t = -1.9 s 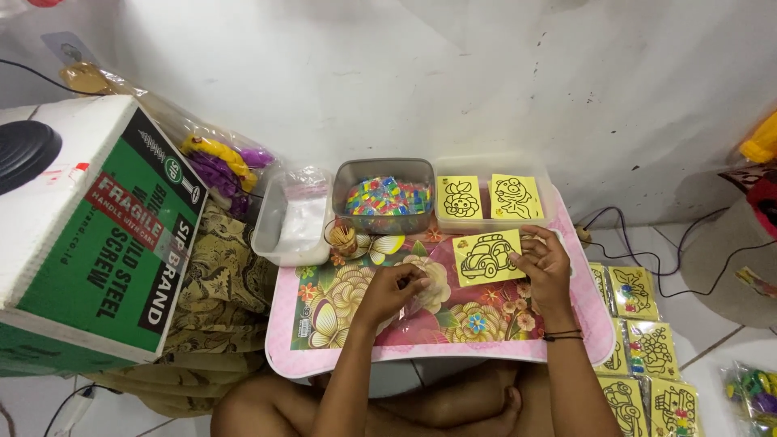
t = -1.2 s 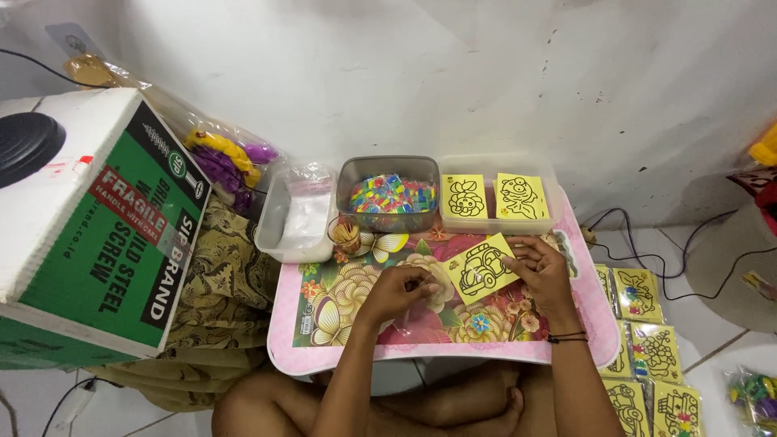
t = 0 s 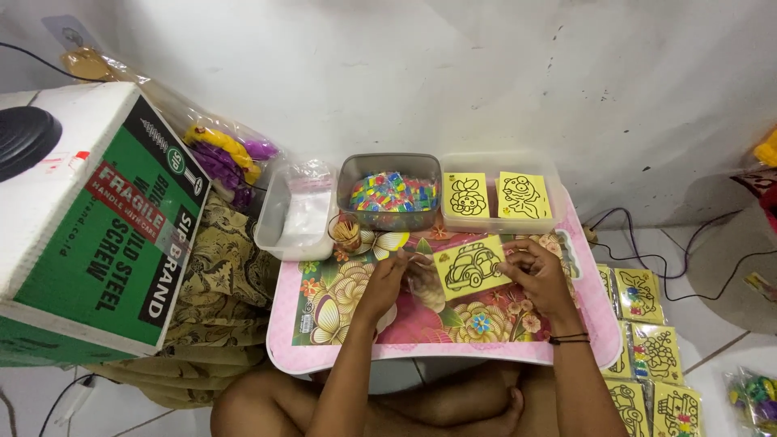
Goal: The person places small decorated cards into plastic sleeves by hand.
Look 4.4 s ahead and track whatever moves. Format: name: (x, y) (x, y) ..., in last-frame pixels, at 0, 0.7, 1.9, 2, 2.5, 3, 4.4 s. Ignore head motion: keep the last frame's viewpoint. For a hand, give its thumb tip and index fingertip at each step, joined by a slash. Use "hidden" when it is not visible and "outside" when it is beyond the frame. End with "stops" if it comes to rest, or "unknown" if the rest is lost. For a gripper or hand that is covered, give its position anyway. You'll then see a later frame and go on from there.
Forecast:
yellow card with car drawing: (472, 267) (462, 259) (442, 267) (442, 267) (435, 252) (433, 261) (424, 260)
clear plastic sleeve: (437, 277) (448, 257) (456, 267) (456, 267) (453, 250) (439, 261) (431, 259)
left hand: (404, 250)/(428, 263) (426, 276)/(427, 266) (419, 273)/(424, 257) (418, 272)/(426, 255) (411, 262)/(416, 247) (415, 266)/(416, 260) (408, 259)/(401, 274)
right hand: (498, 266)/(502, 246) (497, 265)/(497, 251) (486, 272)/(478, 261) (486, 272)/(478, 265) (532, 241)/(524, 245) (410, 208)/(405, 196) (401, 224)/(396, 209)

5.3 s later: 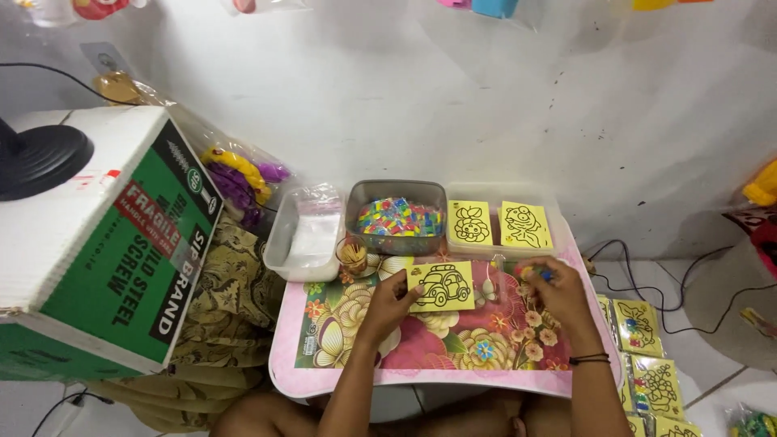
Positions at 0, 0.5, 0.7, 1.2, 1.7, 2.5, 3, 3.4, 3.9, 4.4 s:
clear plastic sleeve: (459, 284) (460, 289) (458, 286) (459, 286) (458, 284) (459, 287) (448, 299) (445, 300) (452, 303) (452, 303)
strip of colorful sand packets: (538, 274) (505, 281) (504, 279) (495, 280) (489, 278) (469, 282) (443, 293) (438, 295) (436, 289) (434, 287)
right hand: (527, 274)/(524, 264) (496, 284)/(496, 265) (501, 282)/(502, 267) (497, 281)/(496, 265) (494, 277)/(497, 265) (466, 286)/(472, 258) (440, 298)/(457, 289) (450, 300)/(454, 299) (451, 291)/(452, 293) (444, 286)/(449, 284)

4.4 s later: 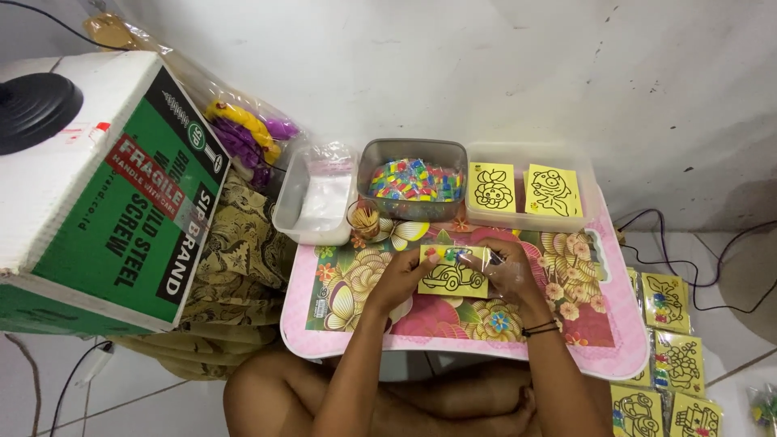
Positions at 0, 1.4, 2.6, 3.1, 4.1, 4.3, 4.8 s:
clear plastic sleeve: (467, 272) (468, 256) (466, 260) stops
right hand: (459, 255)/(466, 253) (539, 223)/(515, 236) (520, 236)/(489, 245) (489, 251)/(460, 255) (486, 259)/(459, 254) (485, 260)/(461, 252) (476, 259)/(465, 235)

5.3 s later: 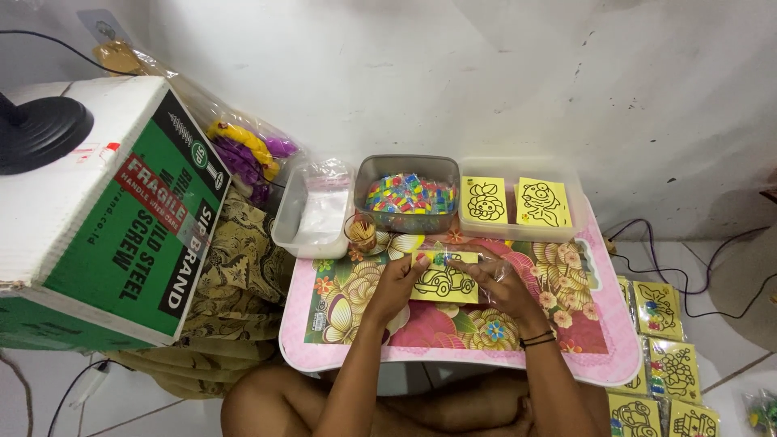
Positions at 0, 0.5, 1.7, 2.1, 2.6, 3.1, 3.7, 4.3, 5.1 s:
left hand: (423, 260)/(430, 273) (426, 264)/(431, 276) (425, 267)/(431, 271) (426, 266)/(434, 267) (425, 265)/(433, 265) (421, 263)/(430, 262) (423, 265)/(432, 263) (423, 273)/(432, 260) (426, 263)/(410, 279)
right hand: (471, 271)/(453, 269) (464, 272)/(447, 270) (473, 266)/(455, 261) (486, 259)/(470, 259) (504, 246)/(492, 247) (517, 245)/(505, 227) (503, 205)/(503, 195) (390, 250)/(377, 232) (386, 232)/(384, 235)

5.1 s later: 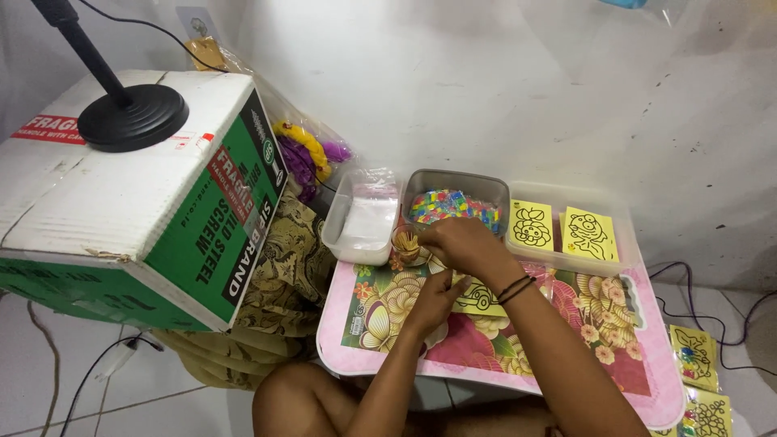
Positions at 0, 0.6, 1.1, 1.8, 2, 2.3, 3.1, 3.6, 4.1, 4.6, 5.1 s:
yellow card with car drawing: (481, 297) (480, 290) (480, 290) (479, 289) (479, 288) (472, 277) (476, 271) (469, 264) (468, 257) (473, 279) (472, 274)
clear plastic sleeve: (495, 296) (498, 289) (498, 290) (495, 291) (495, 291) (487, 275) (489, 267) (480, 257) (474, 252) (474, 275) (472, 271)
strip of colorful sand packets: hidden (469, 272) (468, 271) (468, 270) (468, 269) (457, 262) (460, 261) (450, 254) (446, 251) (460, 285) (456, 276)
thin wooden stick: (416, 239) (563, 265) (532, 291) (501, 297) hidden hidden hidden hidden hidden hidden hidden
left hand: (470, 281)/(452, 294) (462, 282)/(468, 282) (461, 279)/(467, 281) (458, 279)/(464, 280) (458, 277)/(463, 278) (452, 274)/(460, 272) (456, 271)/(465, 268) (451, 266)/(456, 268) (452, 258)/(459, 262) (473, 284)/(467, 281) (474, 279)/(467, 282)
right hand: (433, 245)/(429, 248) (569, 263)/(572, 255) (552, 293)/(548, 286) (503, 305)/(502, 293) (506, 300)/(505, 294) (573, 277)/(519, 277) (527, 270)/(512, 281) (524, 259)/(513, 250) (488, 276)/(512, 230) (501, 278)/(507, 250) (497, 286)/(497, 273)

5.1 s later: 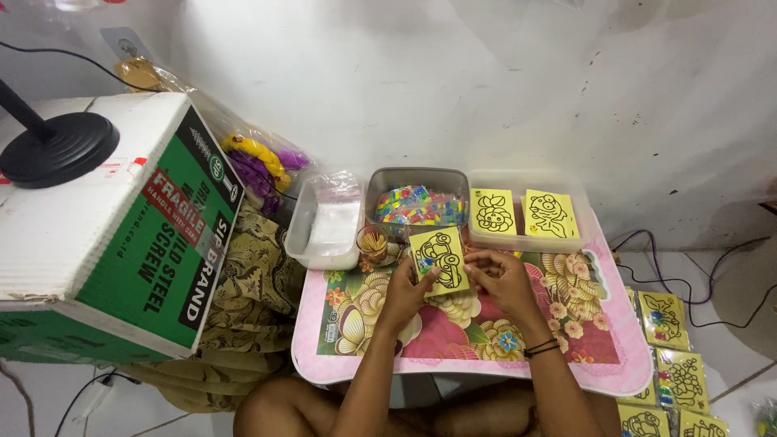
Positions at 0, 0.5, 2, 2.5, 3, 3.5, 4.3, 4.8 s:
yellow card with car drawing: (439, 261) (439, 269) (454, 257) (453, 255) (451, 254) (451, 256) (448, 265) (454, 286)
clear plastic sleeve: (439, 259) (439, 267) (453, 255) (453, 254) (451, 252) (451, 255) (448, 262) (460, 279)
strip of colorful sand packets: (425, 265) (424, 268) (438, 261) (437, 261) (436, 258) (438, 262) (434, 264) (440, 282)
left hand: (442, 266)/(436, 269) (440, 274)/(433, 261) (441, 275)/(429, 247) (443, 278)/(430, 249) (446, 277)/(431, 248) (448, 279)/(436, 250) (435, 278)/(432, 254) (439, 287)/(440, 267)
right hand: (465, 270)/(464, 257) (455, 292)/(455, 279) (461, 285)/(465, 256) (467, 287)/(479, 242) (465, 289)/(473, 238) (470, 290)/(476, 235) (472, 278)/(475, 254) (507, 261)/(504, 236)

